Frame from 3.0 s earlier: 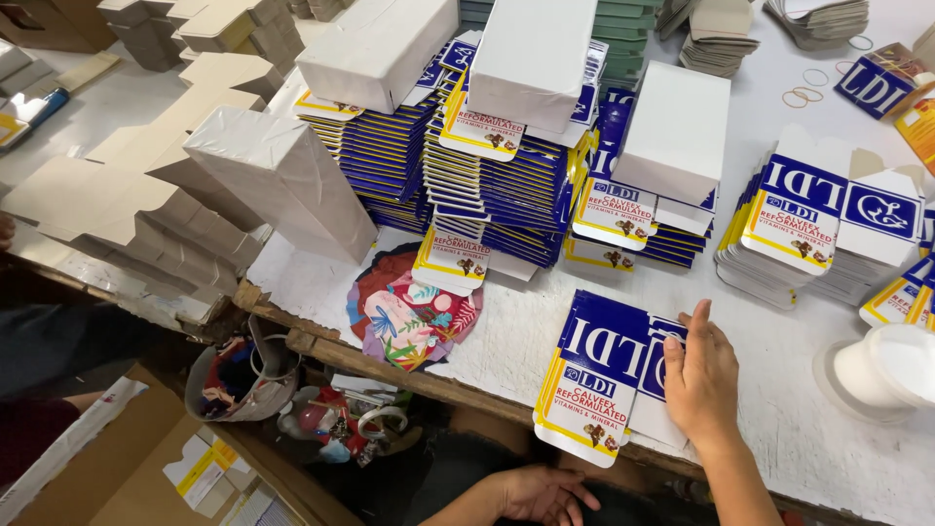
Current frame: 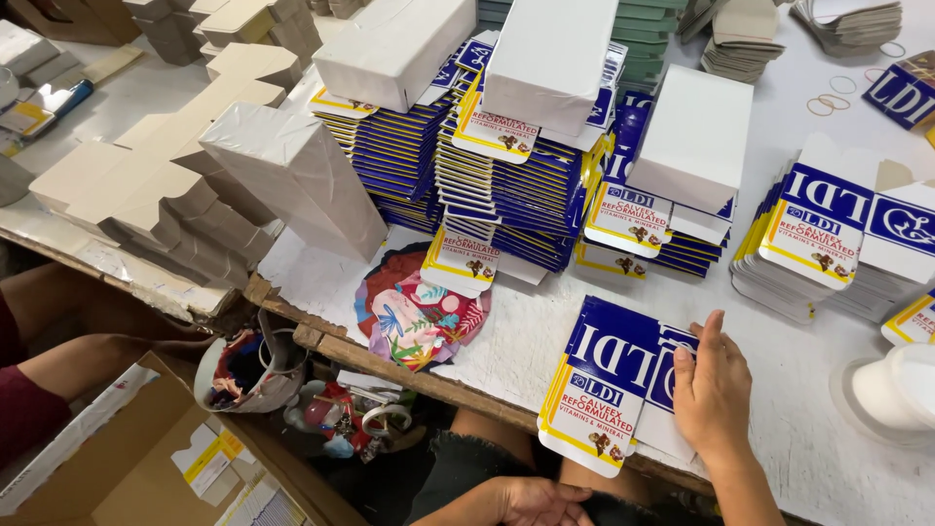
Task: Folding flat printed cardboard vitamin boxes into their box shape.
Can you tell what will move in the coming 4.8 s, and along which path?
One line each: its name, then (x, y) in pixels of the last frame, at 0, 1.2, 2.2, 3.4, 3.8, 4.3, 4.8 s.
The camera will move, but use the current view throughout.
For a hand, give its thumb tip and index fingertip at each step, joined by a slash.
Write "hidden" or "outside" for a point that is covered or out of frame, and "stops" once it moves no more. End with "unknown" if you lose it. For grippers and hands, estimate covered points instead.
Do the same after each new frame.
right hand: (678, 352)/(719, 307) (676, 353)/(716, 310) (679, 353)/(717, 309) (675, 355)/(715, 315) (687, 360)/(728, 318) (691, 358)/(728, 319) (796, 285)/(838, 222)

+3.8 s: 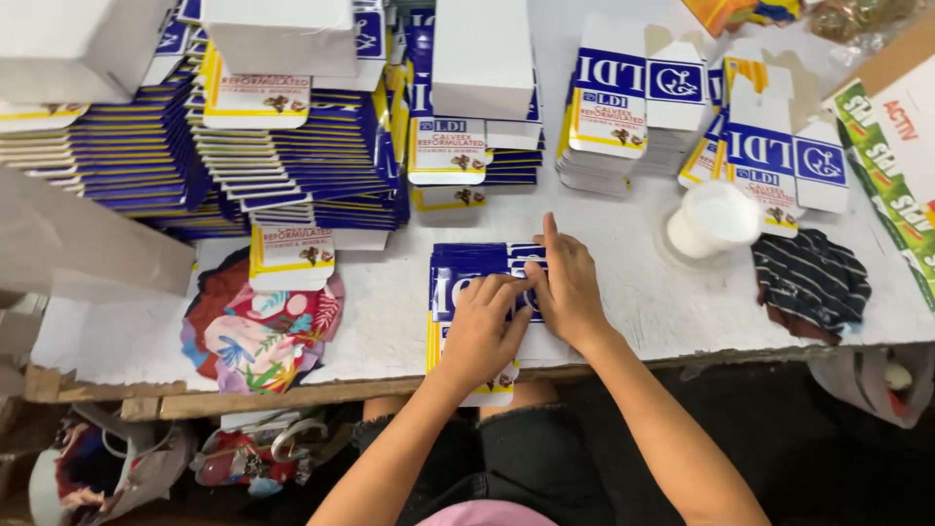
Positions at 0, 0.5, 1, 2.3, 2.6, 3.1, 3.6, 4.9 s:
blue, white and yellow LDI vitamin carton: (634, 91) (634, 91) (627, 94) (517, 317) (525, 315) (506, 310) (497, 304) (504, 301)
left hand: (525, 311)/(533, 283) (527, 314)/(531, 287) (530, 318)/(536, 284) (442, 252)/(470, 264) (453, 251)/(482, 281) (472, 266)/(476, 256) (470, 289)/(457, 233) (505, 305)/(461, 248)
right hand: (531, 266)/(550, 215) (533, 263)/(550, 216) (598, 162)/(610, 91) (584, 271)/(567, 215) (583, 261)/(571, 220) (564, 270)/(568, 230) (552, 283)/(589, 217) (534, 277)/(574, 223)

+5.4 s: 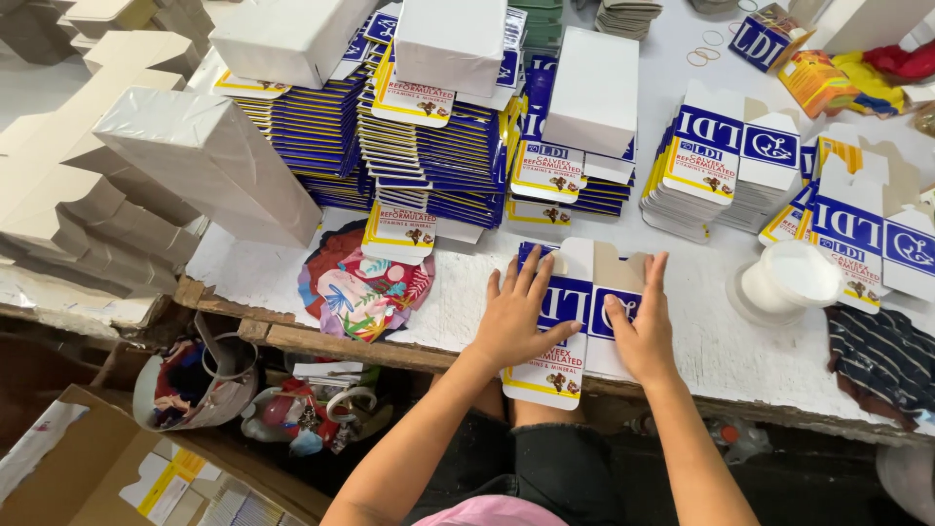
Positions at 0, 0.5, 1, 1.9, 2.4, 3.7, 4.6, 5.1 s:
left hand: (575, 327)/(545, 256) (540, 265)/(516, 215) (367, 59)/outside (553, 313)/(539, 254) (563, 325)/(541, 261) (567, 321)/(545, 262) (577, 338)/(564, 339) (601, 307)/(568, 239)
right hand: (608, 298)/(667, 252) (602, 299)/(651, 255) (606, 301)/(657, 256) (597, 295)/(654, 251) (598, 297)/(659, 254) (597, 307)/(633, 265) stops

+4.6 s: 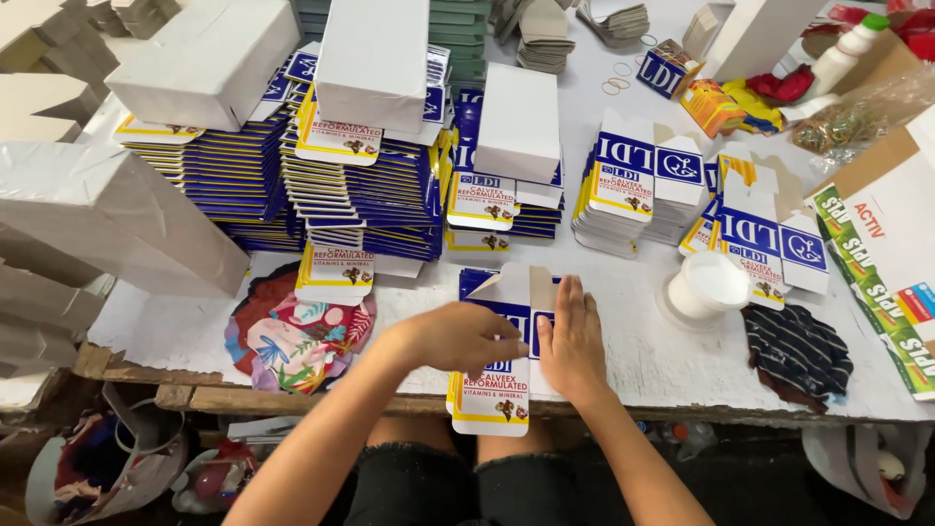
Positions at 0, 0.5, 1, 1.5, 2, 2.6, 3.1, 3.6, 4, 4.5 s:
left hand: (524, 350)/(512, 352) (543, 317)/(506, 255) (436, 293)/(407, 260) (517, 345)/(469, 277) stops
right hand: (541, 321)/(570, 278) (542, 321)/(568, 279) (540, 315)/(566, 275) (543, 318)/(578, 273) (697, 301)/(745, 248) (754, 325)/(815, 278) (765, 312)/(808, 268) (692, 305)/(730, 270) (674, 295)/(701, 277) (689, 298)/(697, 282)

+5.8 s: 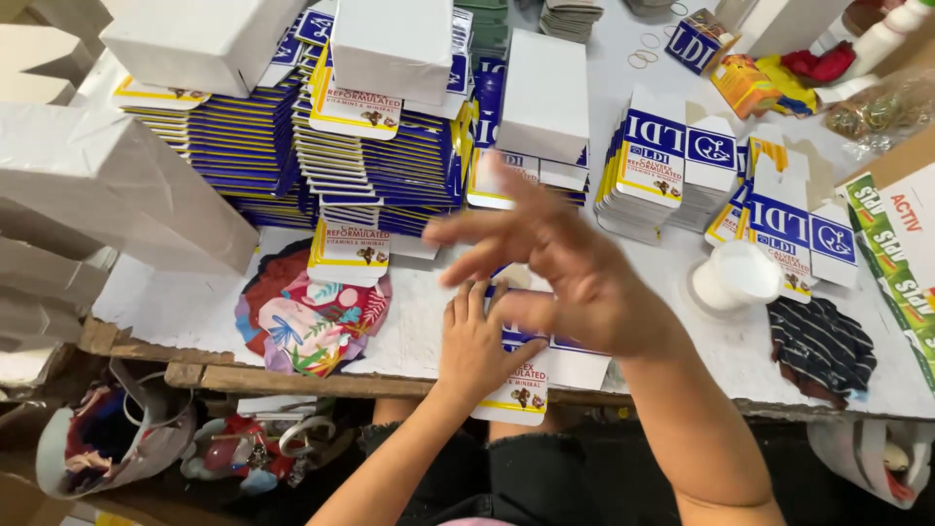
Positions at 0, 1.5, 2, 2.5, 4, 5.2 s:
blue, white and yellow LDI vitamin carton: (530, 336) (538, 321) (543, 338) (529, 336) (528, 393) hidden
blue, white and yellow LDI vitamin carton: (673, 149) (673, 149) (673, 149) (673, 149) (526, 315) (541, 325)
left hand: (539, 340)/(499, 278) (542, 336)/(498, 279) (526, 292)/(530, 276) (532, 310)/(513, 262) (493, 257)/(507, 256) (541, 336)/(508, 273)
right hand: (501, 320)/(492, 172) (595, 277)/(591, 242) (623, 294)/(645, 269) (574, 297)/(603, 254) (588, 306)/(594, 253) (584, 303)/(628, 253)

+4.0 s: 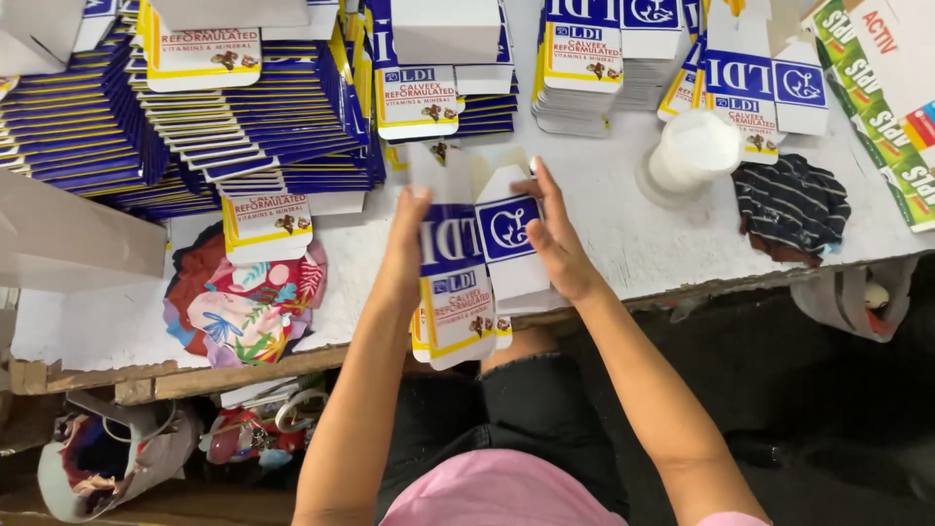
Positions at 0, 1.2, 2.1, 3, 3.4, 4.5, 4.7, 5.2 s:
blue, white and yellow LDI vitamin carton: (475, 251) (492, 258) (476, 256) (482, 271) (478, 273) (496, 343) hidden hidden
blue, white and yellow LDI vitamin carton: (606, 29) (606, 29) (606, 29) (606, 29) (592, 41) (489, 257) stops
left hand: (423, 196)/(444, 191) (495, 270)/(444, 210) (491, 262)/(437, 219) (482, 259)/(508, 221) (477, 242)/(479, 209) (453, 241)/(432, 201) (504, 268)/(449, 214) (498, 267)/(439, 212)
right hand: (532, 230)/(536, 165) (536, 223)/(575, 156) (497, 228)/(485, 193) (537, 175)/(560, 104) (614, 107)/(637, 64) (533, 230)/(572, 155) (557, 217)/(590, 152) (666, 170)/(691, 150)

